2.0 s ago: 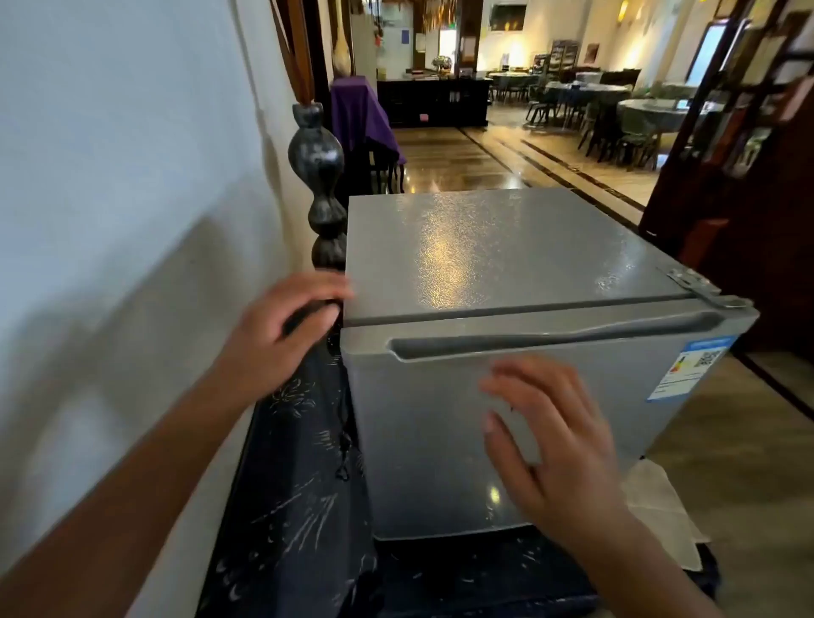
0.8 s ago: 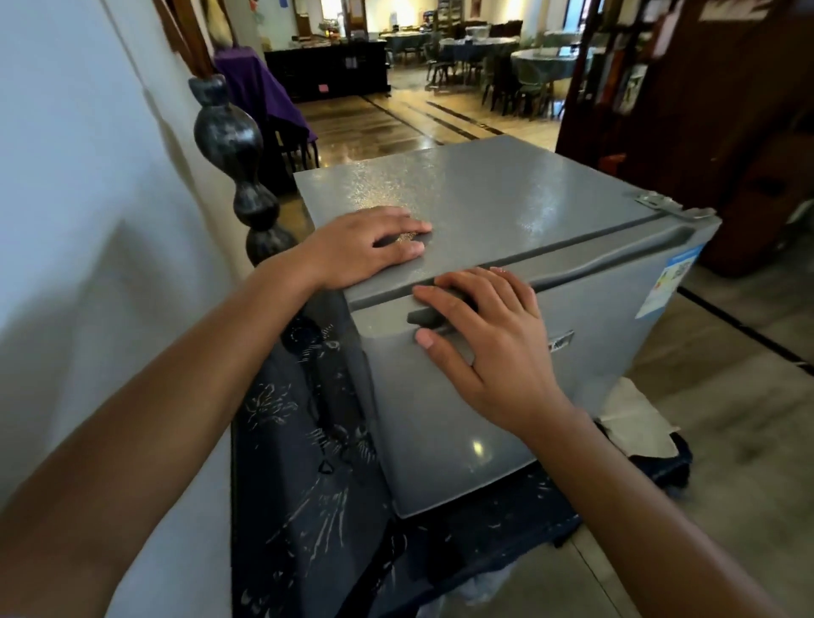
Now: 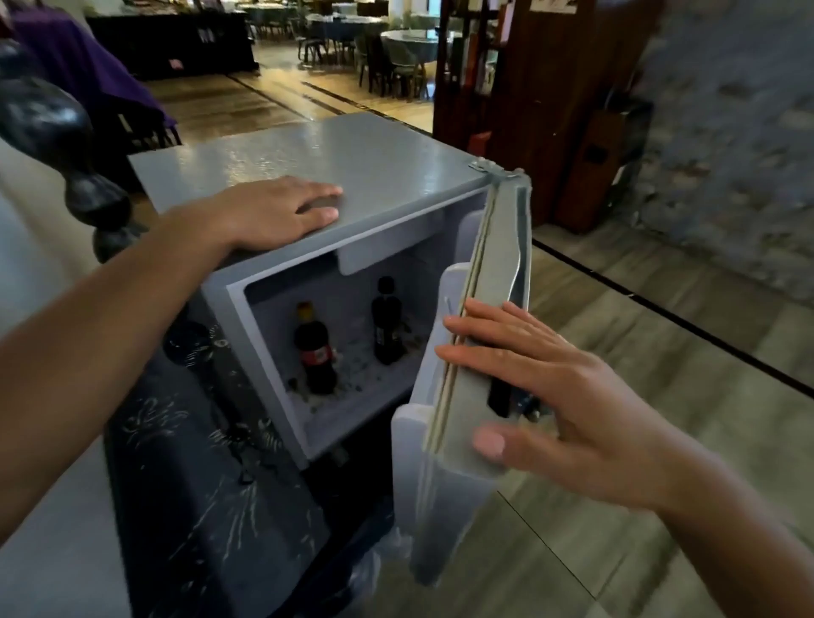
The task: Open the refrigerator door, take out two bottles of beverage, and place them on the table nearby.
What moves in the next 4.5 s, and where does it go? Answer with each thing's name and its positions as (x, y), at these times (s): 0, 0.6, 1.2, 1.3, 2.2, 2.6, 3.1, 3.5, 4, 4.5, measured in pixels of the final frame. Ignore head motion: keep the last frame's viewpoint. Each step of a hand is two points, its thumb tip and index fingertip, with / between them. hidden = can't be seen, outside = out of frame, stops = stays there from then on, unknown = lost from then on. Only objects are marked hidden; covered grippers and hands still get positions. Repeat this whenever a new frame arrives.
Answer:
gray mini fridge door: (468, 370) (556, 386) (622, 355) (628, 344) (519, 376) stops
cola bottle with yellow cap and red label: (314, 350) (314, 350) (314, 350) (314, 350) (314, 350) (314, 350) (314, 350) (318, 341) (320, 344) (360, 395)
Pepsi bottle with black cap: (387, 321) (387, 321) (387, 321) (387, 321) (387, 321) (387, 321) (387, 321) (381, 319) (383, 323) (407, 363)
left hand: (336, 213)/(336, 192) (367, 201)/(341, 198) (382, 194)/(376, 181) (381, 196)/(376, 181) (397, 265)/(393, 243) (372, 380)/(345, 343) (345, 339)/(305, 295) (327, 334)/(299, 300) (332, 337)/(301, 298) (383, 380)/(309, 351)
right hand: (468, 419)/(442, 338) (641, 403)/(656, 295) (689, 288)/(757, 257) (702, 271)/(764, 242) (617, 318)/(637, 268) (468, 361)/(469, 316) (382, 316)/(389, 277) (379, 316)/(380, 279) (387, 326)/(381, 287) (410, 363)/(405, 305)

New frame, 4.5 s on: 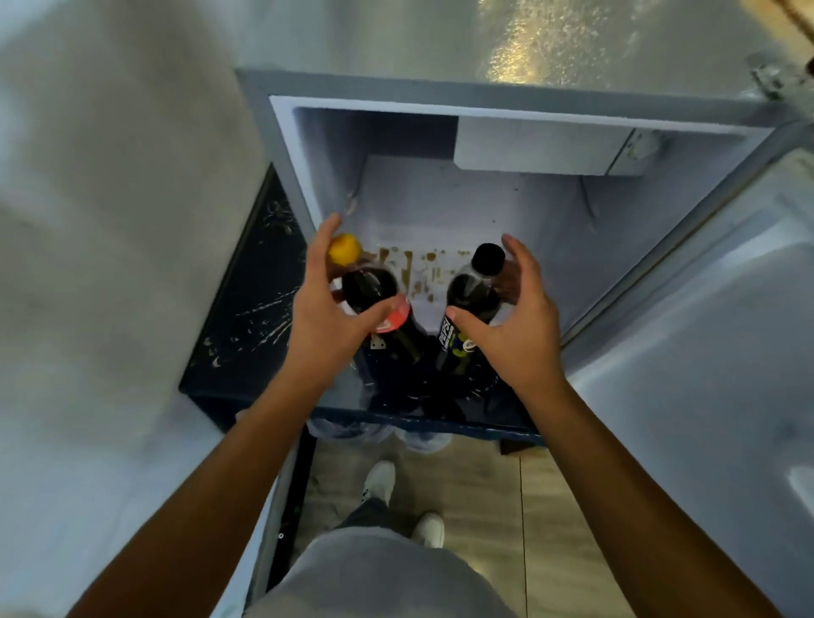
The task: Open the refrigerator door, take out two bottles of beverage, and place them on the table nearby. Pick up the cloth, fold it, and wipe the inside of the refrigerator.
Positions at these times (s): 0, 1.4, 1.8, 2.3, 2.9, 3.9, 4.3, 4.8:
cola bottle with yellow cap and red label: (379, 303) (194, 260) (197, 273) (198, 281) (190, 285) hidden hidden hidden
Pepsi bottle with black cap: (468, 310) (286, 282) (286, 285) (286, 287) (284, 296) (284, 296) hidden hidden
left hand: (401, 306)/(345, 224) (213, 263)/(187, 234) (217, 277)/(192, 250) (218, 282)/(194, 260) (206, 336)/(205, 328) outside outside outside
right hand: (449, 311)/(496, 244) (232, 280)/(252, 243) (234, 280)/(253, 247) (236, 279)/(255, 247) (293, 335)/(306, 304) outside outside outside

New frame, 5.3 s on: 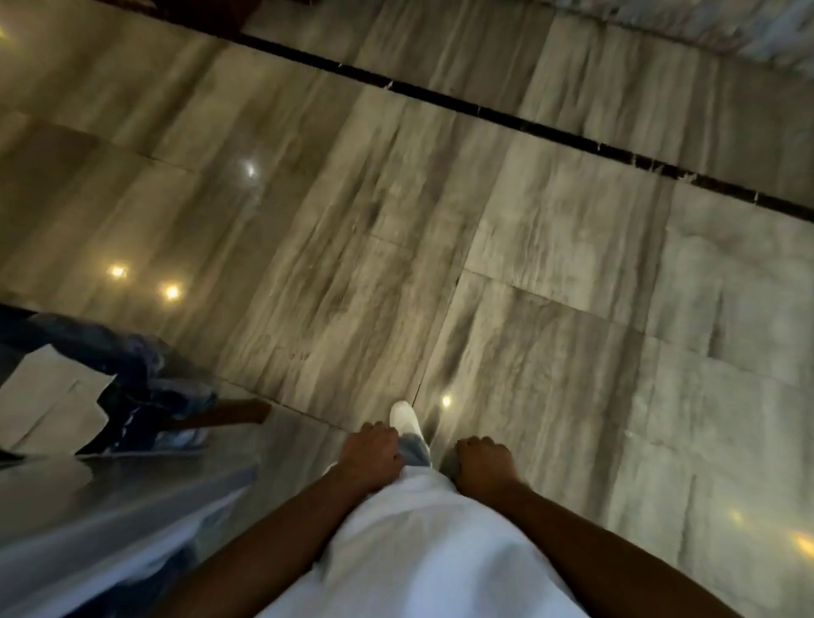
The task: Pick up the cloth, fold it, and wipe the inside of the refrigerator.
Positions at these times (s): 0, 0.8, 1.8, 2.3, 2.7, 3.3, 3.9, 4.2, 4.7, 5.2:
beige cloth: (51, 403) (51, 403) (51, 403) (51, 403) (42, 407) (41, 386) outside (21, 329) (319, 286) (496, 482)
left hand: (400, 451)/(390, 440) (307, 320)/(304, 329) (153, 315)/(171, 331) (27, 377)/(37, 388) (50, 406)/(32, 440) (47, 397)/(61, 410) outside (46, 330)/(21, 333) (353, 255)/(358, 273) (572, 492)/(579, 511)
right hand: (455, 463)/(461, 452) (365, 281)/(368, 281) (139, 253)/(148, 256) (4, 338)/outside (4, 397)/outside outside outside outside (267, 306)/(291, 310) (442, 539)/(461, 566)

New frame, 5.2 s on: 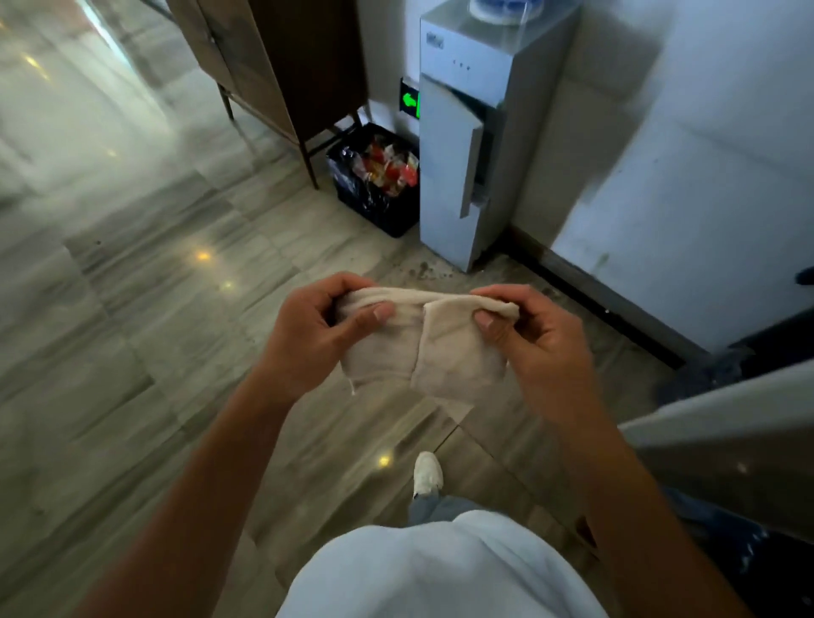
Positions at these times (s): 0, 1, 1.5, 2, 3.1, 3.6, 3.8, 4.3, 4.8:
beige cloth: (424, 342) (611, 89) outside outside outside outside outside outside outside
left hand: (387, 311)/(386, 303) (618, 51)/(629, 34) outside outside outside outside outside outside outside
right hand: (479, 321)/(473, 303) (663, 103)/(676, 94) outside outside outside outside outside outside outside

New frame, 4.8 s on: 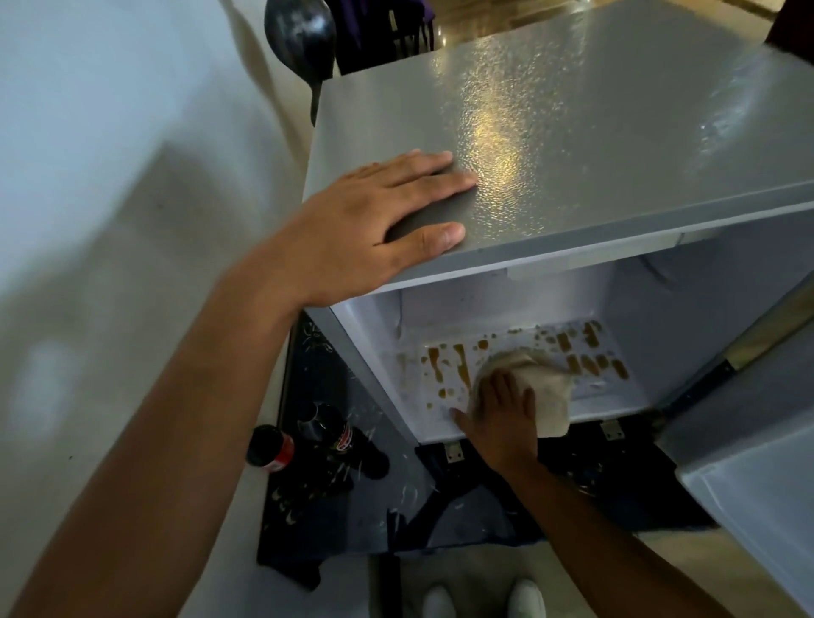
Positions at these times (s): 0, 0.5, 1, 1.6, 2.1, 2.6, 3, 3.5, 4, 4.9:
beige cloth: (528, 389) (567, 397) (587, 361) (578, 374) (548, 357) (575, 366) (513, 362) (549, 380) (579, 345) (517, 366)
left hand: (453, 225)/(472, 168) (481, 212)/(477, 181) (489, 209)/(504, 159) (488, 210)/(502, 163) (489, 211)/(504, 164) (482, 210)/(497, 163) (487, 210)/(502, 162) stops
right hand: (457, 410)/(485, 397) (539, 418)/(554, 395) (547, 374)/(566, 353) (542, 395)/(563, 375) (516, 379)/(523, 360) (543, 378)/(556, 362) (494, 390)/(490, 375) (541, 369)/(556, 360) (573, 348)/(578, 339) (522, 367)/(537, 351)

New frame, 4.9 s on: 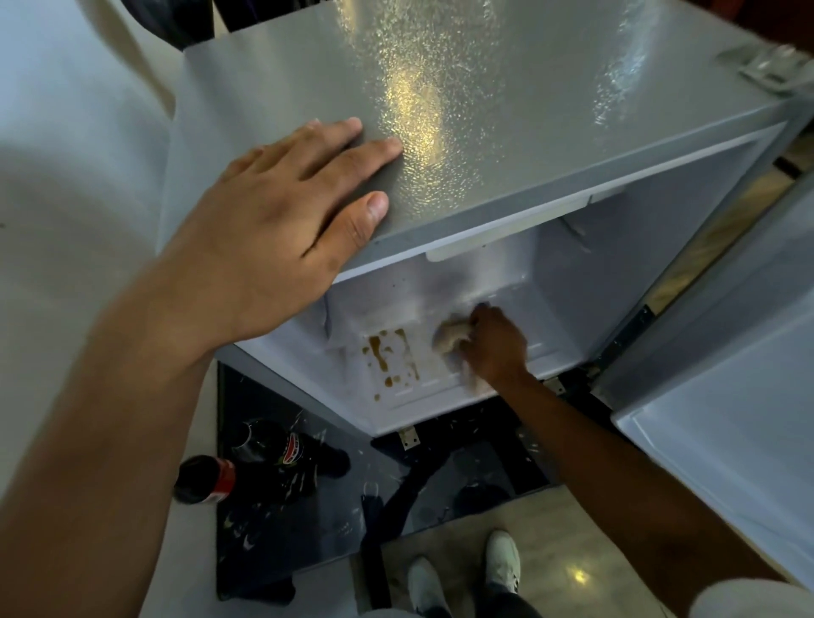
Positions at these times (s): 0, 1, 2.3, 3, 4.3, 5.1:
beige cloth: (458, 342) (376, 358) (376, 357) (394, 380) (501, 335) (470, 244)
left hand: (376, 193)/(391, 134) (374, 194)/(389, 136) (340, 253)/(360, 173) (295, 266)/(330, 198) (370, 249)/(414, 171) (437, 255)/(466, 160)
right hand: (462, 342)/(475, 324) (384, 400)/(369, 370) (386, 389)/(380, 363) (413, 407)/(397, 387) (522, 323)/(527, 319) (444, 256)/(458, 230)

